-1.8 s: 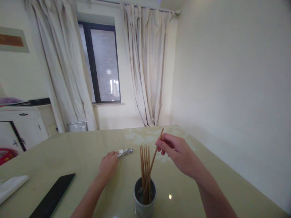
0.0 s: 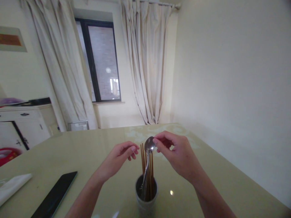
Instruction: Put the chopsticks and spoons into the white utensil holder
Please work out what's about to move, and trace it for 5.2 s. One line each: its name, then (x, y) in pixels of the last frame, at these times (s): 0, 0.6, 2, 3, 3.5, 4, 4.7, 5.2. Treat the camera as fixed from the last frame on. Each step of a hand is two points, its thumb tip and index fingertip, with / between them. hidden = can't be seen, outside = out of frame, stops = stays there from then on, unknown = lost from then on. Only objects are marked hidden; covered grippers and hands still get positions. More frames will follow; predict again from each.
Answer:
white utensil holder: (146, 198) (146, 198) (146, 198) (146, 198) (146, 198) (146, 198) (146, 195) (171, 155)
large metal spoon: (147, 161) (147, 175) stops
small metal spoon: (129, 156) (128, 157) (149, 168) (137, 175) stops
white ceramic spoon: (120, 151) (120, 151) (119, 152) (145, 147) (149, 173) (152, 190) stops
left hand: (136, 148)/(138, 152) (121, 162)/(123, 162) (117, 160)/(119, 158) (146, 157)/(144, 159) (139, 149)/(139, 150) (138, 147)/(139, 149) (124, 170)/(128, 164) (128, 177)/(134, 175)
right hand: (154, 140)/(152, 144) (152, 157)/(153, 163) (146, 154)/(147, 161) (148, 145)/(147, 143) (153, 162)/(153, 165) (156, 164)/(158, 171) (144, 209)/(145, 177) (166, 156)/(171, 149)

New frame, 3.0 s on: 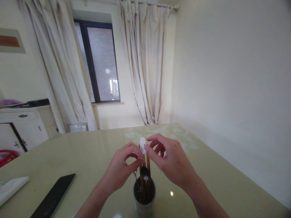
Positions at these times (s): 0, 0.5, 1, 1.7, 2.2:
white utensil holder: (145, 199) (145, 199) (145, 199) (145, 197) (170, 156)
white ceramic spoon: (143, 148) (148, 175) (151, 192) stops
left hand: (144, 158)/(143, 160) (138, 150)/(138, 151) (136, 148)/(138, 150) (122, 172)/(126, 166) (127, 179)/(133, 177)
right hand: (146, 146)/(146, 144) (151, 164)/(151, 167) (155, 166)/(157, 172) (143, 211)/(144, 179) (166, 157)/(171, 149)

